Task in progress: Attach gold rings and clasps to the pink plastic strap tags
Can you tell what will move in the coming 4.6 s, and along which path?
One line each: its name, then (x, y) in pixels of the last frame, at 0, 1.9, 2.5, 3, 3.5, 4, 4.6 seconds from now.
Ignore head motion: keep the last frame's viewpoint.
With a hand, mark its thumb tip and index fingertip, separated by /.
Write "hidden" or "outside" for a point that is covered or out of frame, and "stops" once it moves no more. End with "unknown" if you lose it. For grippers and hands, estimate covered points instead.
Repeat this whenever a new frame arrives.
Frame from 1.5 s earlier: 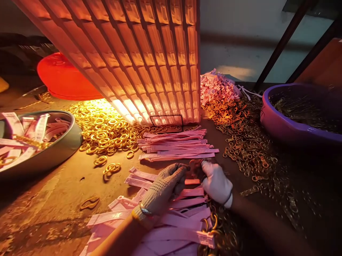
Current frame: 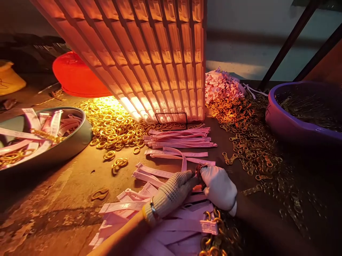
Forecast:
pink plastic strap tag: (183, 157) hidden (186, 159) (185, 175) (180, 178) (171, 209) (176, 216)
left hand: (200, 178)/(197, 188) (196, 173)/(189, 184) (188, 165)/(185, 174) (183, 164)/(184, 166) (174, 161)/(171, 157) (188, 167)/(185, 170) (194, 168)/(187, 182)
right hand: (209, 183)/(203, 179) (204, 182)/(197, 177) (205, 172)/(204, 173) (201, 193)/(208, 200) (201, 203)/(202, 203) (178, 245)/(172, 245) (214, 184)/(205, 180)

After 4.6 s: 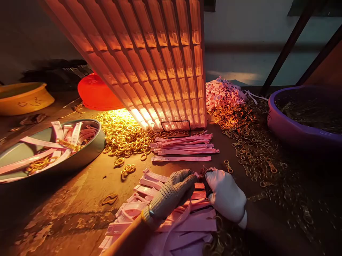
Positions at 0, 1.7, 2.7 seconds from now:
pink plastic strap tag: (179, 220) outside hidden
pink plastic strap tag: hidden (175, 182) (165, 177)
left hand: (197, 173)/(191, 187) (168, 188)/(169, 186) (203, 186)/(201, 187)
right hand: (217, 190)/(208, 186) (212, 198)/(212, 194) (203, 199)/(205, 192)

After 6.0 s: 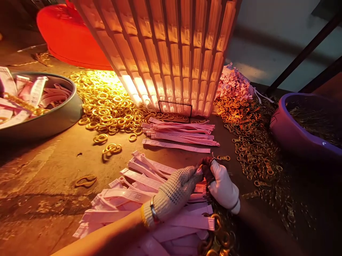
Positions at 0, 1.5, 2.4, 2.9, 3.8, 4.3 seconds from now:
pink plastic strap tag: (176, 146) (176, 146) (176, 146) (176, 146) (187, 166) (184, 211)
pink plastic strap tag: (163, 169) (170, 155) stops
left hand: (202, 175)/(202, 182) (188, 161)/(192, 164) (202, 170)/(192, 187) (203, 177)/(194, 184) (185, 152)/(187, 160) (194, 159)/(190, 167)
right hand: (209, 178)/(200, 166) (227, 162)/(222, 160) (213, 183)/(198, 168) (203, 188)/(203, 184) (206, 176)/(205, 183) (211, 176)/(207, 180)

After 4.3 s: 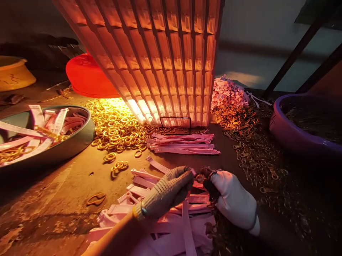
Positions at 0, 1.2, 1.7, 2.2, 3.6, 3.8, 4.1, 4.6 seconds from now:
pink plastic strap tag: (187, 224) (188, 232) (202, 234) (202, 235) (152, 226) hidden hidden hidden
gold metal clasp: hidden hidden hidden hidden hidden hidden (240, 143) (212, 158)
left hand: (193, 169)/(190, 178) (200, 181)/(197, 193) (203, 186)/(201, 196) (199, 191)/(199, 199) unknown
right hand: (211, 185)/(208, 190) (210, 195)/(206, 192) (213, 193)/(208, 187) (203, 199)/(206, 194) (201, 192)/(209, 190) (202, 202)/(210, 195) (240, 153)/(238, 151) (213, 165)/(206, 158)

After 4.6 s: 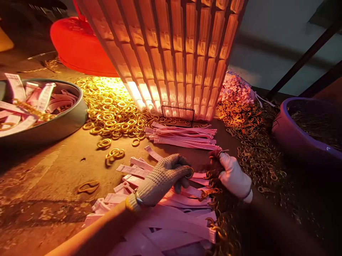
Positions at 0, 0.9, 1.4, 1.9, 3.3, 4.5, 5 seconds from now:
gold metal clasp: (215, 154) (196, 172) hidden hidden hidden hidden hidden
left hand: (193, 168)/(190, 169) (189, 166)/(189, 163) (179, 155)/(177, 155) (169, 151)/(172, 145) (174, 150)/(173, 157) (189, 173)/(184, 180) (197, 175)/(192, 181)
right hand: (216, 162)/(209, 154) (194, 179)/(194, 180) (198, 157)/(195, 156) (202, 186)/(192, 180) (199, 183)/(186, 176) (201, 172)/(198, 177) (200, 174)/(198, 174)

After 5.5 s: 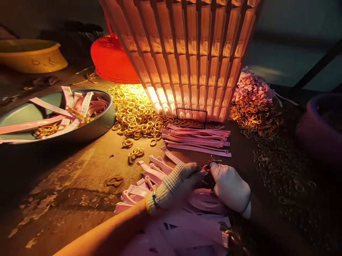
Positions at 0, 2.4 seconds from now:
pink plastic strap tag: (203, 196) (181, 170)
left hand: (206, 172)/(199, 182) (151, 149)/(152, 155)
right hand: (219, 177)/(211, 174) (216, 158)/(217, 153)

